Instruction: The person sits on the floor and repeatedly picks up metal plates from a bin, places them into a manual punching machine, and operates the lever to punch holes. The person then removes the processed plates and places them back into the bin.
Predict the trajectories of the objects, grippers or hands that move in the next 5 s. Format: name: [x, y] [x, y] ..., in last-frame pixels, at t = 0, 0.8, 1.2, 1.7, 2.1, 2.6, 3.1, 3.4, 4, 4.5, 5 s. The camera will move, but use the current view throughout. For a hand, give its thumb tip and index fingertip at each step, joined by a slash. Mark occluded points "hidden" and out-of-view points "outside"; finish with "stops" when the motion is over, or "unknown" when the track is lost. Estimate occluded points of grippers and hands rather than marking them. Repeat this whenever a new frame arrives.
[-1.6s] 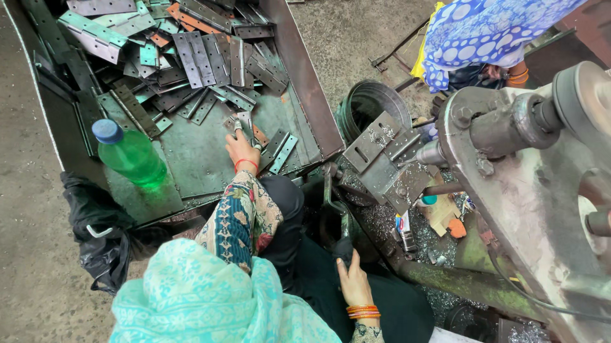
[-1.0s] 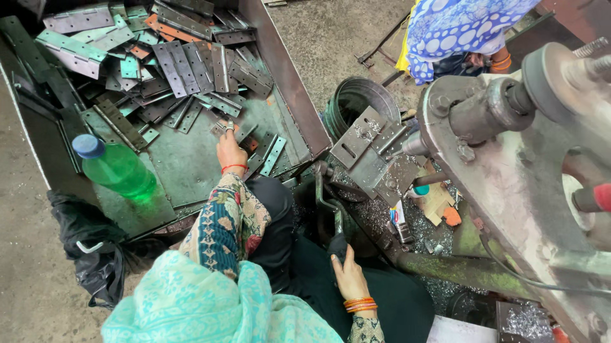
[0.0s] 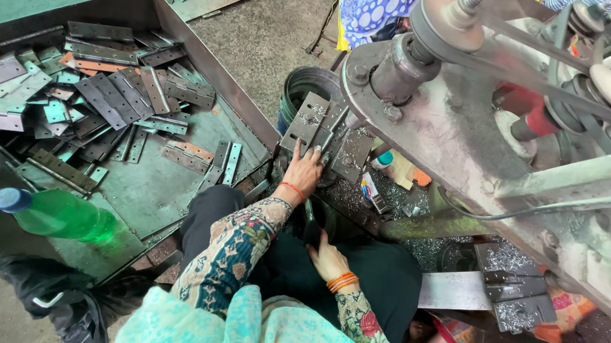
steel butt hinge: [329, 136] [333, 126] [325, 136] [332, 126] [332, 121] [338, 120] [333, 122] [322, 153] [317, 163] [345, 169] [321, 151]
machine lever with black grip: [311, 217] [310, 217] [298, 234] [308, 220] [301, 226] [301, 229] [306, 224] [309, 219] stops
left hand: [317, 171]/[319, 164] [322, 160]/[316, 153] [318, 160]/[317, 150] [322, 152]/[320, 150] [323, 153]/[320, 146] [328, 144]/[324, 135] [324, 149]/[320, 144] [307, 184]/[303, 178] [309, 179]/[311, 168] [322, 157]/[323, 148] [313, 183]/[308, 168]
right hand: [309, 245]/[324, 229] [309, 248]/[324, 231] [294, 257]/[311, 240] [307, 249]/[322, 231] [296, 250]/[313, 233] [294, 255]/[312, 237] [306, 251]/[320, 235] [307, 243]/[321, 227] [310, 241]/[321, 224] [360, 180]/[367, 172] [318, 190]/[317, 169]

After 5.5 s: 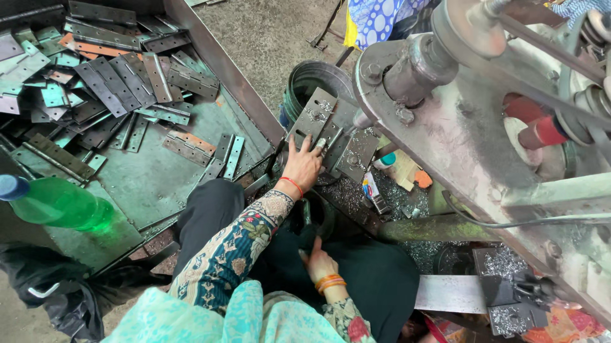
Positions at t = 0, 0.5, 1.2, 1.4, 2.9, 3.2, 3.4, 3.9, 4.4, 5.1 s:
steel butt hinge: [331, 143] [335, 133] [338, 126] [340, 123] hidden hidden hidden hidden hidden hidden
left hand: [319, 167]/[316, 160] [320, 159]/[319, 154] [328, 150]/[326, 146] [330, 148]/[329, 144] [224, 163]/[218, 148] [218, 185]/[213, 172] [217, 183]/[212, 168] [215, 185]/[207, 168] [212, 178]/[199, 159] [232, 159]/[224, 133]
right hand: [300, 252]/[318, 237] [311, 248]/[326, 235] [309, 252]/[324, 239] [297, 252]/[314, 237] [310, 241]/[325, 227] stops

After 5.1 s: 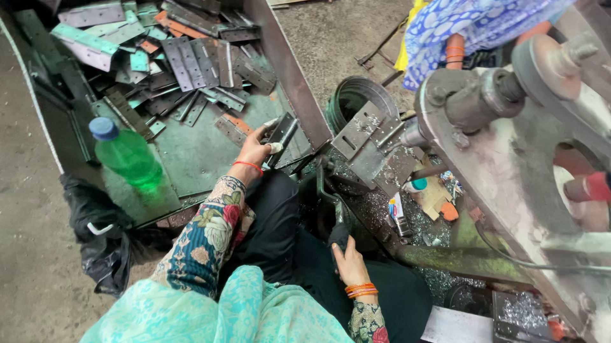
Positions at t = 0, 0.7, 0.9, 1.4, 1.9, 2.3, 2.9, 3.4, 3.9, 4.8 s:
dark steel butt hinge: [280, 139] [394, 152] [395, 153] [393, 149] [400, 131] [392, 140] [392, 139] [394, 146] [399, 137] [385, 165]
machine lever with black grip: [340, 220] [341, 219] [342, 220] [341, 220] [326, 219] [329, 225] [333, 225] [328, 233] [324, 232] [337, 223]
left hand: [279, 148]/[277, 121] [357, 187]/[359, 166] [352, 186]/[354, 171] [349, 170]/[354, 169] [356, 171]/[357, 163] [363, 163]/[362, 156] [368, 161]/[366, 157] [368, 167]/[365, 161] [373, 151]/[373, 144] [346, 183]/[349, 173]
right hand: [334, 243]/[347, 235] [334, 243]/[349, 235] [334, 245]/[350, 235] [334, 245]/[351, 235] [310, 249]/[329, 237] [319, 250]/[338, 239] [324, 253]/[342, 243] [316, 257]/[336, 245] [310, 251]/[330, 240] [329, 246]/[346, 237]

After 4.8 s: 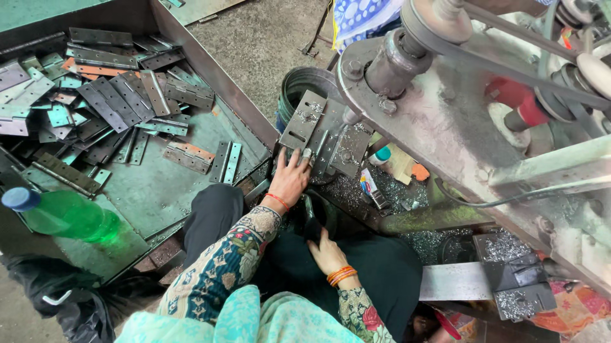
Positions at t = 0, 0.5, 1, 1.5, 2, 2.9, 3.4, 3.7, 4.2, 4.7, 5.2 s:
dark steel butt hinge: [322, 149] [319, 161] [324, 152] [323, 145] [323, 136] [327, 125] [328, 113] [331, 121] [334, 119] hidden hidden
steel butt hinge with teal leaf: [225, 162] [225, 162] [225, 162] [225, 162] [225, 162] [225, 162] [225, 162] [225, 162] [225, 162] [218, 145] [222, 156]
machine lever with black grip: [310, 215] [309, 211] [309, 211] [310, 210] [300, 224] [308, 217] [300, 216] [309, 217] [302, 228] [311, 211] [311, 212]
left hand: [304, 175]/[305, 165] [313, 178]/[313, 166] [304, 153]/[295, 131] [314, 168]/[311, 159] [312, 164]/[308, 155] [317, 149]/[315, 143] [321, 146]/[320, 135] [322, 146]/[319, 141] [325, 144]/[323, 136] [236, 151]/[226, 137] [225, 171]/[205, 152]
right hand: [309, 240]/[325, 225] [331, 214]/[338, 203] [341, 175]/[346, 170] [315, 226]/[327, 207] [293, 253]/[312, 237] [308, 247]/[323, 231] [294, 246]/[310, 231] [309, 245]/[323, 232] [297, 253]/[313, 237] [311, 235]/[321, 222] [311, 234]/[324, 222]

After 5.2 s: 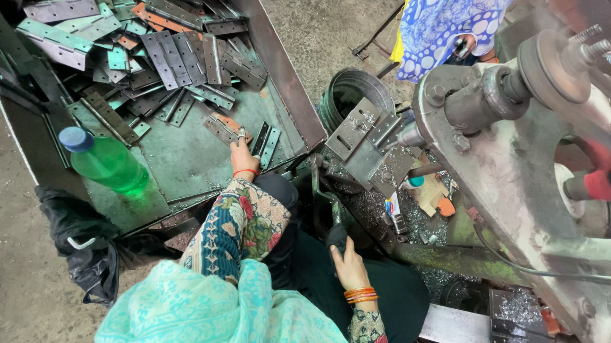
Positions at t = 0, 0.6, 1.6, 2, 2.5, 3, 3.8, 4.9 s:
steel butt hinge with teal leaf: [265, 146] [345, 146] [392, 135] [390, 137] [387, 144] [387, 147] [389, 144] [378, 161]
machine lever with black grip: [337, 222] [340, 220] [337, 222] [320, 224] [323, 231] [327, 228] [330, 229] [333, 223]
left hand: [257, 156]/[242, 132] [313, 144]/[301, 113] [356, 175]/[355, 160] [356, 171]/[357, 156] [358, 163]/[356, 157] [357, 162]/[357, 155] [362, 164]/[359, 156] [343, 183]/[339, 176]
right hand: [333, 245]/[347, 235] [333, 245]/[348, 235] [328, 251]/[347, 238] [306, 250]/[326, 238] [311, 254]/[330, 241] [314, 252]/[333, 238] [317, 253]/[336, 240] [322, 247]/[340, 236]

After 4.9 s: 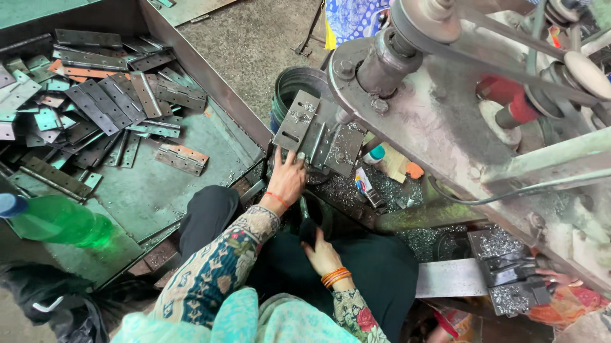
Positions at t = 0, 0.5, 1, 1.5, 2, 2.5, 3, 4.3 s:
steel butt hinge with teal leaf: [317, 145] [317, 158] [337, 162] [319, 148] [322, 146] [321, 140] [321, 129] [327, 128]
machine lever with black grip: [305, 216] [307, 217] [306, 216] [306, 216] [304, 226] [307, 221] [300, 222] [300, 234]
left hand: [304, 176]/[300, 171] [305, 173]/[305, 164] [311, 159]/[314, 151] [311, 176]/[307, 163] [309, 169]/[307, 165] [309, 164]/[306, 159] [314, 153]/[311, 144] [318, 153]/[315, 150]
right hand: [303, 243]/[319, 228] [314, 239]/[325, 223] [349, 180]/[355, 175] [314, 185]/[314, 167] [297, 256]/[316, 238] [305, 251]/[321, 234] [296, 251]/[312, 234] [292, 256]/[310, 239]

